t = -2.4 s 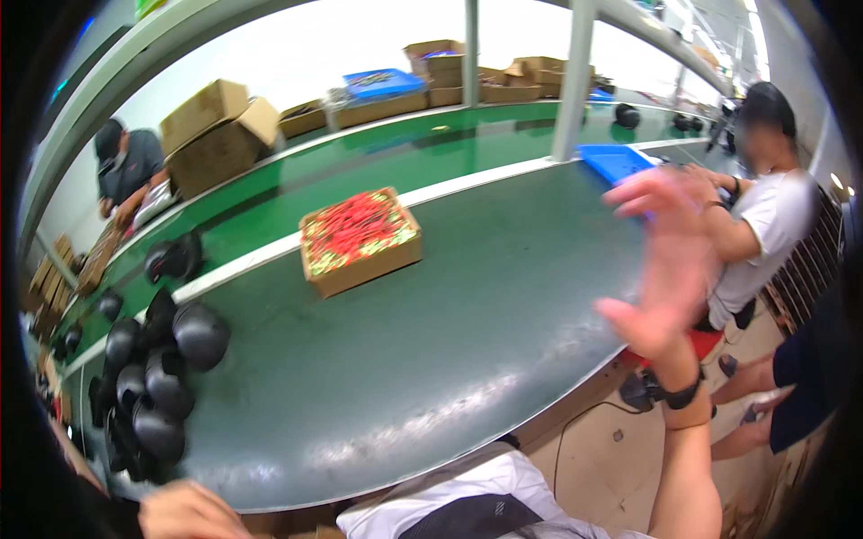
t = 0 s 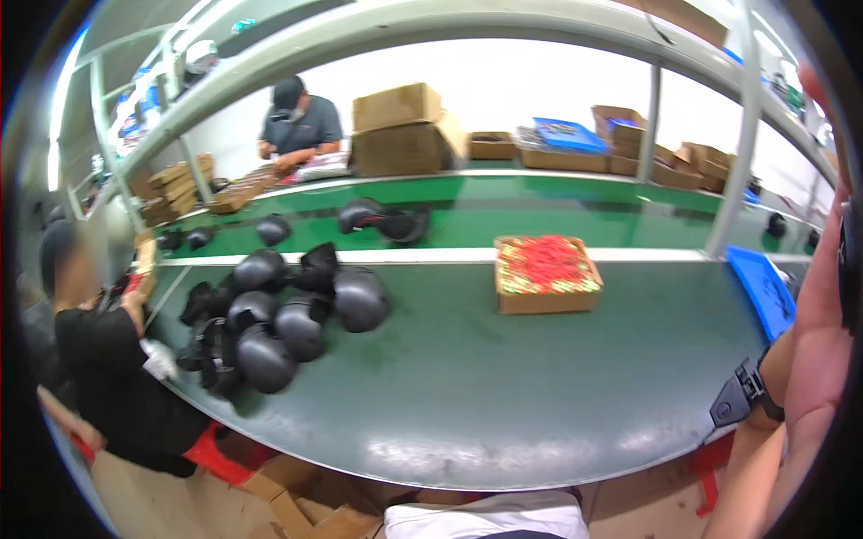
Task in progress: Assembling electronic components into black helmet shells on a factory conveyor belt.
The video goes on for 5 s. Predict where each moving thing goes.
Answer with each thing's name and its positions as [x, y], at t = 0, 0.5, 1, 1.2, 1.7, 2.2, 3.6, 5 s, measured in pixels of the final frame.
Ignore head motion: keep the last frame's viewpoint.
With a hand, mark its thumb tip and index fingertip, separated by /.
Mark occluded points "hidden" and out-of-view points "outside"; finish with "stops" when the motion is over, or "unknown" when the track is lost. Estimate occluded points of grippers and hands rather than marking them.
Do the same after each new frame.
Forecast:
black half shell with red wire: [403, 225] [403, 225] [403, 225] [403, 225] [403, 225] [449, 226] [447, 354] [452, 355]
right hand: [765, 333]/[800, 208] [501, 392]/[484, 353] [502, 405]/[486, 386] [507, 411]/[489, 391] [516, 380]/[502, 355] [463, 222]/[463, 212] [478, 374]/[485, 373] [579, 241]/[577, 236]

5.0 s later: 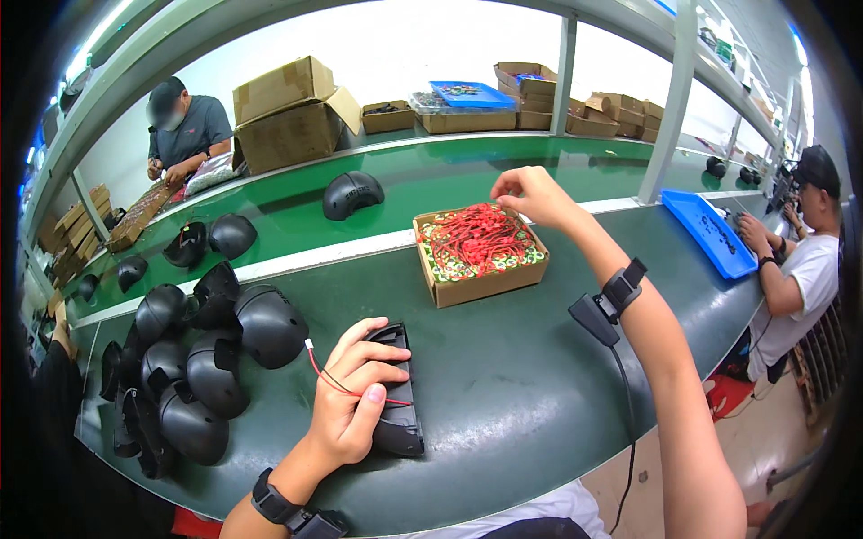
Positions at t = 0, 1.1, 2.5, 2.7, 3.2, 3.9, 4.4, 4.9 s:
black half shell with red wire: [391, 391] [390, 391] [386, 387] [389, 389] [395, 391] [399, 402] [398, 403] [406, 412]
green battery with red lead: hidden hidden [428, 339] [428, 346] [427, 346] [429, 364] [425, 360] hidden
left hand: [383, 387]/[403, 379] [389, 387]/[404, 379] [363, 385]/[394, 375] [373, 393]/[399, 382] [386, 394]/[408, 381] [383, 403]/[412, 396] [386, 404]/[419, 383] [394, 404]/[434, 376]
right hand: [501, 200]/[498, 195] [435, 223]/[428, 219] [453, 332]/[452, 334] [441, 339]/[441, 343] [434, 341]/[442, 351] [437, 369]/[412, 340] [448, 381]/[445, 368] [436, 347]/[407, 308]

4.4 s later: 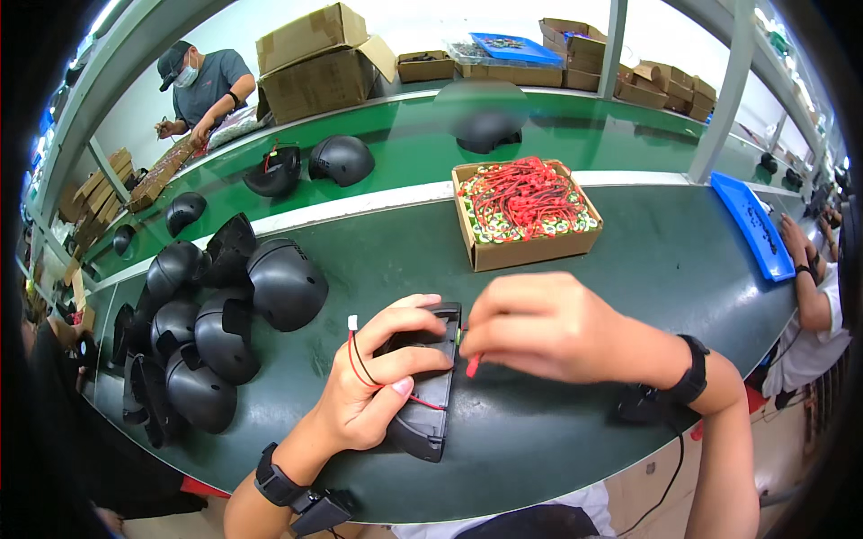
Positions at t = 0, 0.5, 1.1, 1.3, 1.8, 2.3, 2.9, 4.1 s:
black half shell with red wire: [422, 383] [430, 395] [432, 394] [434, 394] [436, 390] stops
black half shell with lettering: [488, 131] [488, 131] [488, 131] [488, 131] [488, 131] [550, 132] [570, 263] [512, 381]
green battery with red lead: [458, 336] hidden hidden hidden [470, 352] [474, 353] [475, 337] hidden
left hand: [409, 385]/[449, 363] [418, 385]/[468, 356] [411, 389]/[459, 354] [415, 390]/[466, 360] [412, 398]/[459, 374] [430, 410]/[468, 387] [425, 389]/[468, 356] [425, 391]/[462, 353]
right hand: [482, 363]/[481, 348] [473, 322]/[442, 273] [470, 358]/[437, 310] [471, 360]/[443, 308] [529, 92]/[525, 64] [564, 167]/[548, 117] [571, 342]/[593, 272] [543, 417]/[500, 286]

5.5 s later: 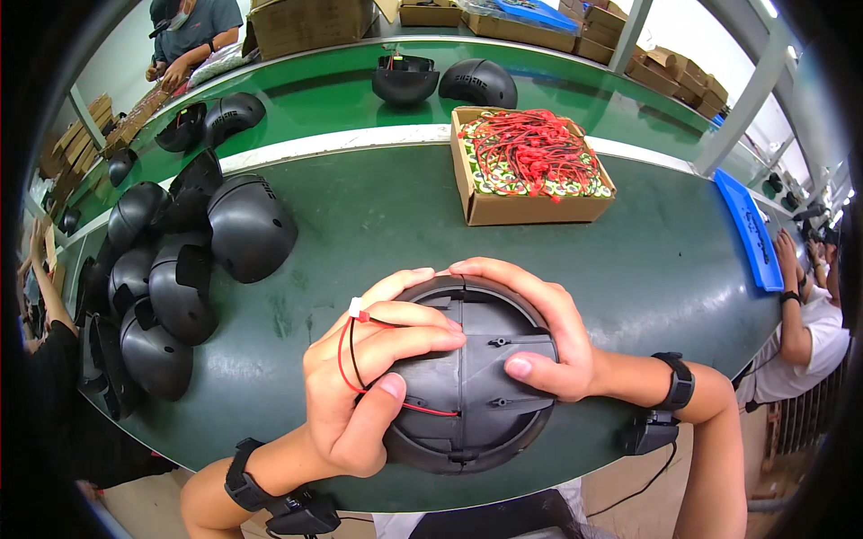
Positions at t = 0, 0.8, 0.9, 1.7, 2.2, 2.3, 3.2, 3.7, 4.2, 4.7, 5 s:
black half shell with red wire: [425, 373] [424, 318] [424, 320] [437, 335] [653, 79] [638, 80] [623, 75] stops
black half shell with lettering: [507, 375] [497, 339] [497, 340] [494, 383] [671, 110] [655, 103] [645, 91] stops
black half shell with red wire: [405, 80] [405, 80] [405, 80] [405, 80] [405, 80] [405, 80] [499, 58] [329, 127] [395, 322] stops
left hand: [402, 390]/[451, 342] [487, 431]/[388, 237] [486, 428]/[389, 237] [444, 451]/[425, 243] [392, 404]/[404, 294] [401, 405]/[406, 298] [415, 374]/[422, 324] [344, 327]/[284, 195] [416, 383]/[411, 292] [424, 391]/[419, 306] [427, 386]/[423, 310]
right hand: [503, 370]/[465, 266] [510, 326]/[496, 227] [513, 330]/[495, 231] [541, 430]/[478, 247] [657, 127]/[670, 107] [626, 108]/[661, 103] [471, 83]/[496, 84] [396, 136]/[434, 152] [461, 255]/[418, 203] [501, 346]/[480, 326] [489, 377]/[486, 360]

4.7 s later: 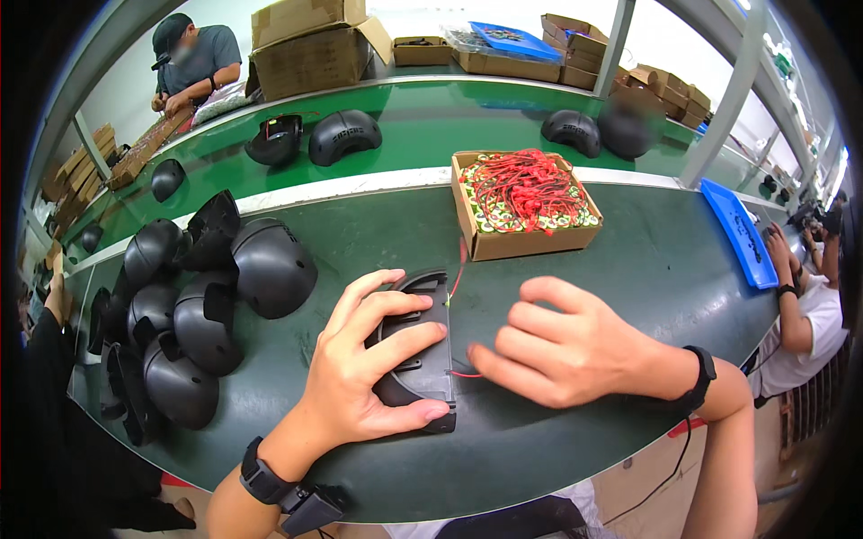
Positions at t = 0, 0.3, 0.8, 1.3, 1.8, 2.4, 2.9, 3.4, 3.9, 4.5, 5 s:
black half shell with red wire: [415, 353] [417, 353] [421, 400] [422, 359] [426, 366] [419, 368] [426, 372] [402, 358] [371, 334] [408, 355] [422, 382]
black half shell with lettering: [572, 132] [572, 132] [572, 132] [572, 132] [572, 132] [572, 132] [572, 132] [572, 132] [623, 143] [591, 307] [512, 390]
left hand: [445, 406]/[437, 333] [447, 401]/[441, 336] [429, 371]/[441, 345] [416, 363]/[452, 338] [403, 359]/[448, 323] [417, 375]/[464, 340] [409, 370]/[448, 324] [367, 394]/[411, 356] [361, 346]/[378, 317] [380, 351]/[421, 317] [412, 365]/[452, 331]
right hand: [509, 363]/[490, 347] [501, 389]/[497, 374] [443, 366]/[418, 333] [506, 350]/[498, 333] [478, 328]/[440, 271] [464, 335]/[438, 286] [467, 341]/[444, 286] [555, 140]/[549, 83] [624, 158]/[637, 124] [610, 311]/[627, 261] [549, 427]/[522, 310]

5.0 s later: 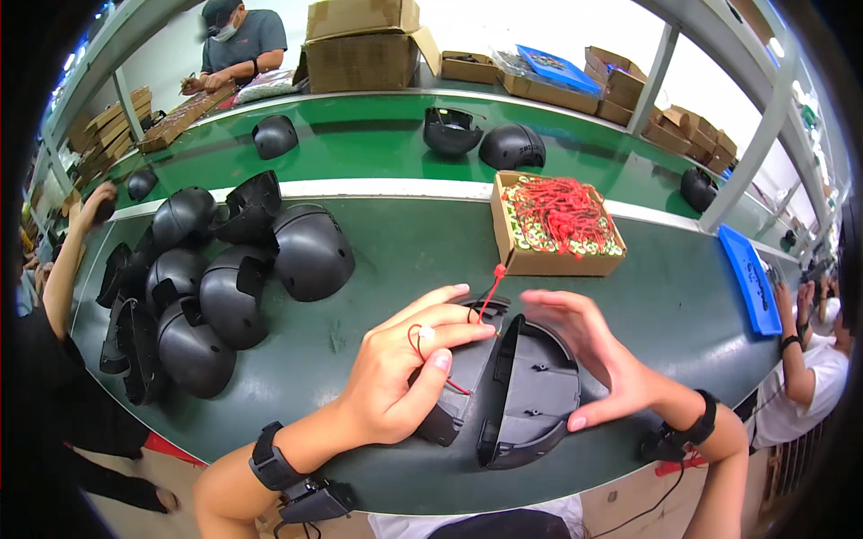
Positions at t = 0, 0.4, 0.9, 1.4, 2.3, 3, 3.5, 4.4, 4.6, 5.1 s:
black half shell with red wire: [452, 373] [458, 371] [462, 376] [469, 386] [626, 170] [650, 160] stops
black half shell with lettering: [530, 392] [524, 384] [525, 389] [532, 391] [649, 180] [666, 173] stops
black half shell with lettering: [512, 147] [512, 147] [512, 147] [512, 147] [512, 147] [512, 147] [639, 174] [654, 242] [656, 254] [656, 254]
black half shell with red wire: [452, 131] [452, 131] [452, 131] [452, 131] [452, 131] [452, 131] [452, 131] [606, 157] [654, 132] [440, 332]
left hand: [446, 355]/[483, 330] [449, 358]/[483, 332] [460, 369]/[490, 341] [462, 380]/[497, 346] [378, 351]/[407, 305] [382, 341]/[406, 312] [411, 344]/[422, 328] [412, 335]/[425, 326] [437, 352]/[438, 330] [435, 338]/[419, 251]
right hand: [560, 429]/[548, 319] [537, 406]/[536, 302] [519, 370]/[502, 286] [531, 343]/[481, 288] [666, 161]/[668, 167] [601, 159]/[607, 118] [631, 221]/[634, 172] [583, 169]/[584, 158] [614, 165]/[621, 146] [483, 409]/[468, 382]

